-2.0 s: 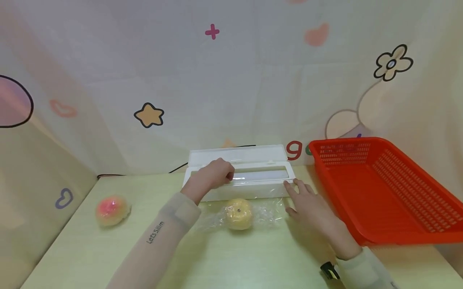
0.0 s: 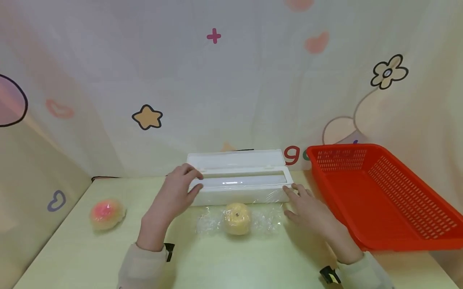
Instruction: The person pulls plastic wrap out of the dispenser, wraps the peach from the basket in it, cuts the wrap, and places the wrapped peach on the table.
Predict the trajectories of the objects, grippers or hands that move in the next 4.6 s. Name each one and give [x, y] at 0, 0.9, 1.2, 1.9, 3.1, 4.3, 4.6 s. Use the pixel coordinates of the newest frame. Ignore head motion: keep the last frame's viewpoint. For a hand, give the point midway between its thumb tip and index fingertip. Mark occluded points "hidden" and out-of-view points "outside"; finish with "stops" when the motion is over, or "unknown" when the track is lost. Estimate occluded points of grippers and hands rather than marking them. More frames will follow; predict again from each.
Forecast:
pink and yellow peach: [237, 218] [241, 217] [241, 217] [245, 224] [247, 226] [253, 205] [252, 204]
clear plastic wrap sheet: [260, 219] [263, 219] [264, 217] [232, 233] [232, 227] [243, 204] [242, 201]
left hand: [206, 183] [242, 214] [240, 215] [244, 212] [242, 206] [238, 193] [239, 190]
right hand: [283, 196] [284, 190] [280, 191] [253, 220] [250, 221] [254, 204] [253, 202]

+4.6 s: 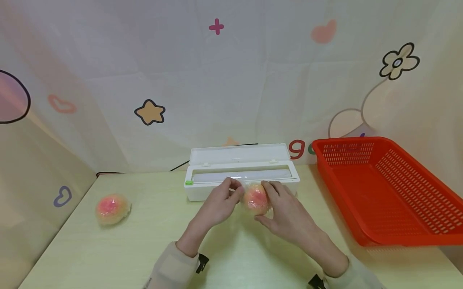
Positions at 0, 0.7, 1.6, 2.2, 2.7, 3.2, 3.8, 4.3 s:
pink and yellow peach: [257, 199] [255, 197] [253, 198] [252, 198] [246, 192] [240, 183] [244, 185] [251, 189]
clear plastic wrap sheet: [247, 197] [248, 192] [250, 194] [250, 194] [247, 191] [253, 182] [257, 185] [261, 186]
left hand: [243, 186] [245, 181] [247, 179] [253, 189] [245, 181] [238, 174] [243, 175] [250, 179]
right hand: [258, 198] [256, 196] [255, 197] [253, 199] [258, 192] [252, 204] [264, 184] [268, 182]

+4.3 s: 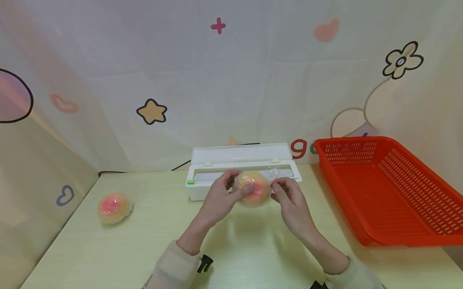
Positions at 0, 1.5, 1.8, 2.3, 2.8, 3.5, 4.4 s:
pink and yellow peach: [252, 189] [260, 196] [261, 199] [261, 199] [262, 201] [260, 203] [254, 192]
clear plastic wrap sheet: [263, 185] [266, 193] [266, 195] [263, 197] [262, 199] [260, 201] [254, 192]
left hand: [252, 178] [258, 187] [260, 190] [259, 190] [262, 192] [261, 195] [253, 179]
right hand: [270, 182] [279, 178] [278, 180] [273, 179] [273, 181] [270, 183] [259, 185]

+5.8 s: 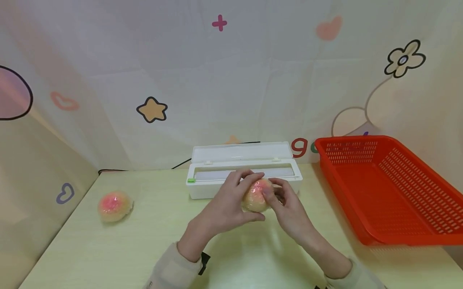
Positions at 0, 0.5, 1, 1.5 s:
pink and yellow peach: [258, 195] [243, 198] [199, 204] [164, 198]
clear plastic wrap sheet: [258, 195] [243, 198] [199, 204] [164, 198]
left hand: [264, 194] [246, 195] [203, 202] [172, 195]
right hand: [264, 181] [259, 188] [256, 193] [257, 196]

